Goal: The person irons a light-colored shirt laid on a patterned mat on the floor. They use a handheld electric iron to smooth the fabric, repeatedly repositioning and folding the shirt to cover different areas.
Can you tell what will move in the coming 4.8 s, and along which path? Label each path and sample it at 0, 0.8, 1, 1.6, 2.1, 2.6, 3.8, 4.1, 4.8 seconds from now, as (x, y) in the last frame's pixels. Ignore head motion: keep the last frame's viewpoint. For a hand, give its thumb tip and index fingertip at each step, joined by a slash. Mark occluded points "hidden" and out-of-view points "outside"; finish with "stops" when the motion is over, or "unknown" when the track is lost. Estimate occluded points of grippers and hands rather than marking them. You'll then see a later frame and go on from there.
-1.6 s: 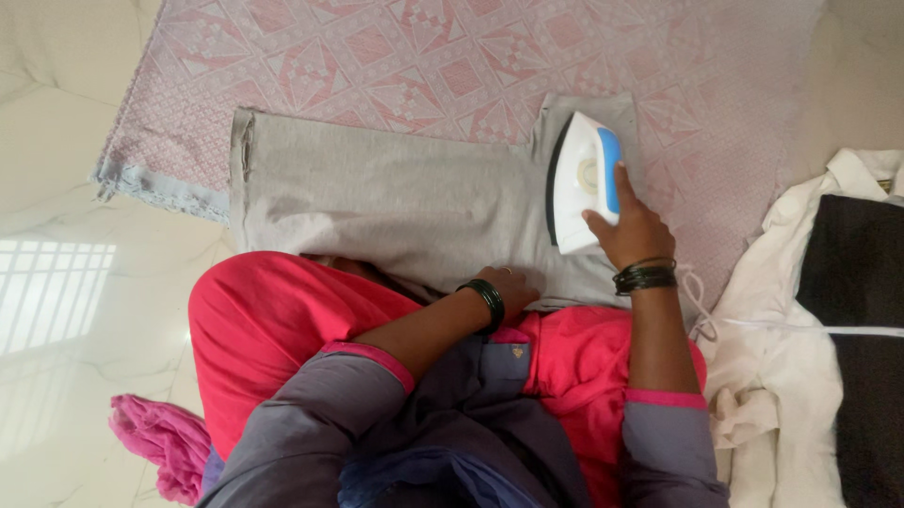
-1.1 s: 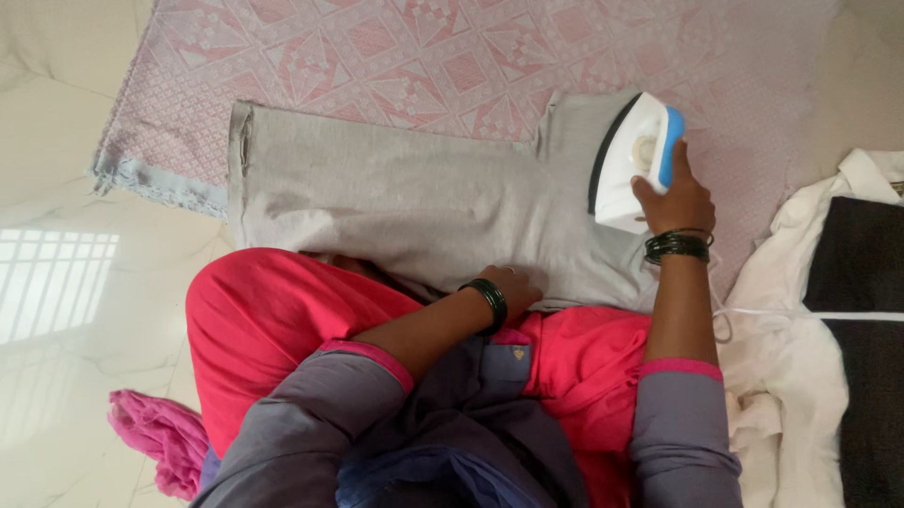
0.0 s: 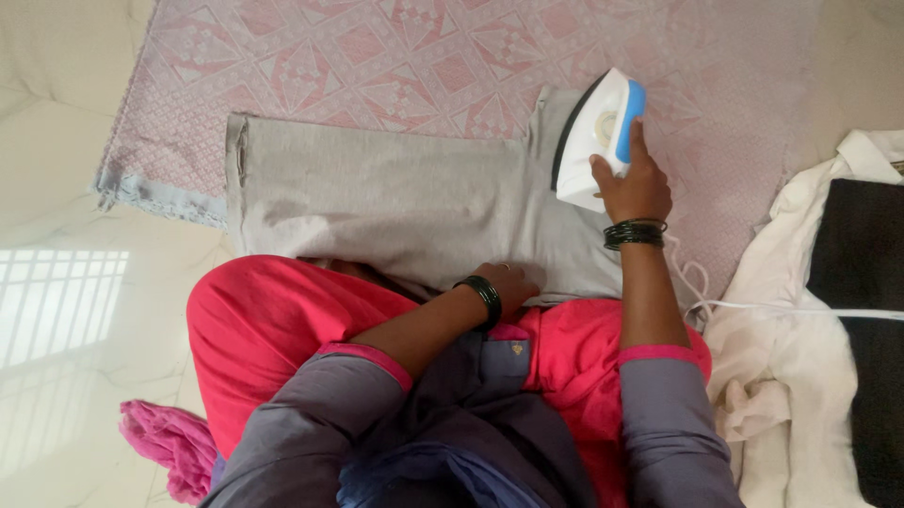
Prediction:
white and blue electric iron: (599, 138) (728, 251) (740, 246) (722, 240) stops
light grey shirt: (431, 205) (431, 205) (431, 205) (481, 222) (459, 206) (436, 206) (530, 283) (511, 320) (749, 333)
left hand: (524, 314)/(532, 295) (499, 319)/(510, 296) (500, 329)/(509, 299) (471, 245)/(483, 231) (477, 234)/(477, 215) (501, 263)/(475, 217) (596, 454)/(618, 432) (596, 485)/(638, 450) (638, 372)/(696, 317)
right hand: (591, 164)/(639, 118) (731, 264)/(780, 250) (750, 265)/(797, 253) (606, 251)/(624, 243) (529, 275)/(552, 235) (507, 269)/(497, 243) (516, 252)/(514, 218) (536, 225)/(537, 187) (596, 27)/outside

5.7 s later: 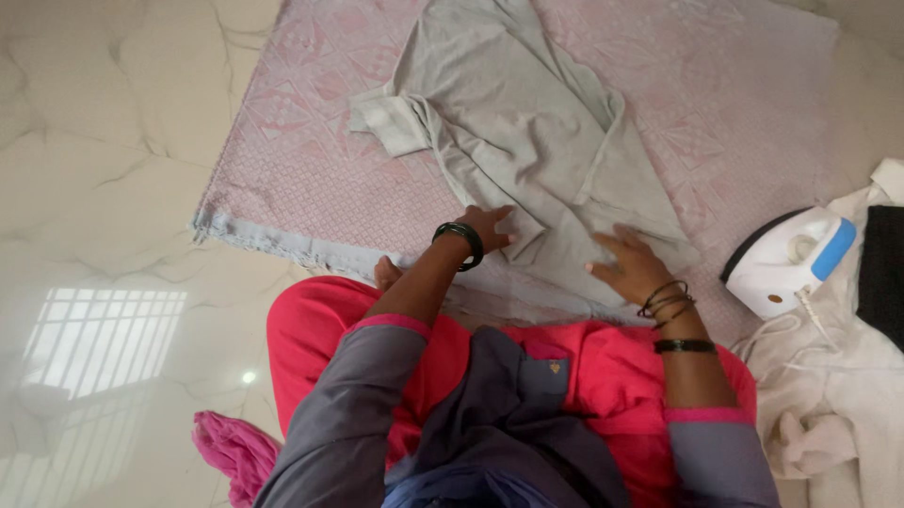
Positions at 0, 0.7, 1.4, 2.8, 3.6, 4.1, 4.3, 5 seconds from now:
white and blue electric iron: (788, 261) (788, 261) (788, 261) (788, 261) (788, 261) (788, 261) (807, 255) (814, 261)
light grey shirt: (530, 148) (542, 148) (553, 171) (557, 165) (629, 16) (591, 154) (589, 158) (576, 152)
left hand: (509, 238)/(503, 209) (465, 234)/(447, 218) (493, 279)/(505, 238) (364, 230)/(398, 217) outside (412, 242)/(405, 221) (402, 198)/(391, 187) (377, 96)/(375, 115)
right hand: (589, 272)/(593, 240) (567, 234)/(590, 205) (646, 237)/(670, 221) (768, 303)/(715, 272) outside (779, 290)/(784, 296) (819, 289)/(844, 291) (827, 275)/(851, 281)

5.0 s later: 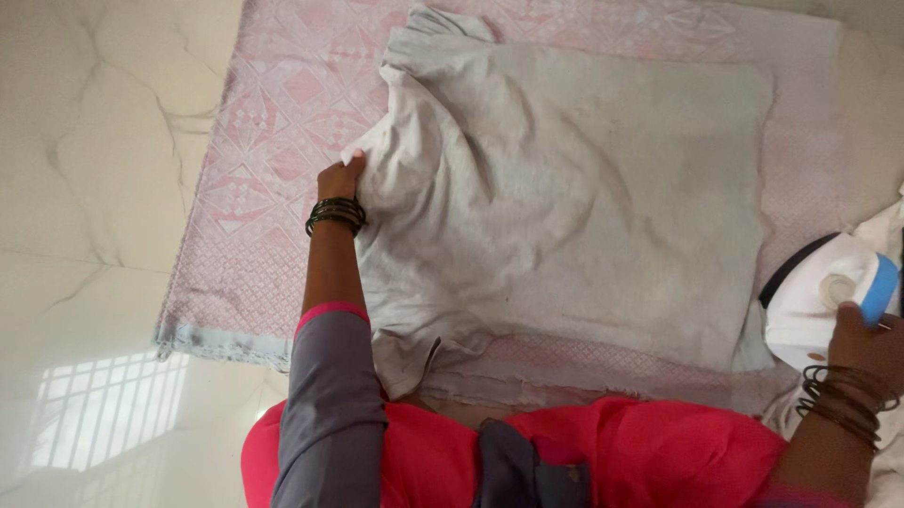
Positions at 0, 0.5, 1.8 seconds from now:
white and blue electric iron: (828, 296) (844, 308) (689, 364)
light grey shirt: (565, 198) (551, 198) (527, 218)
left hand: (349, 147)/(348, 166) (326, 200)/(302, 202) (448, 391)/(426, 372)
right hand: (844, 315)/(870, 320) (840, 316)/(871, 313) (677, 326)/(706, 293)

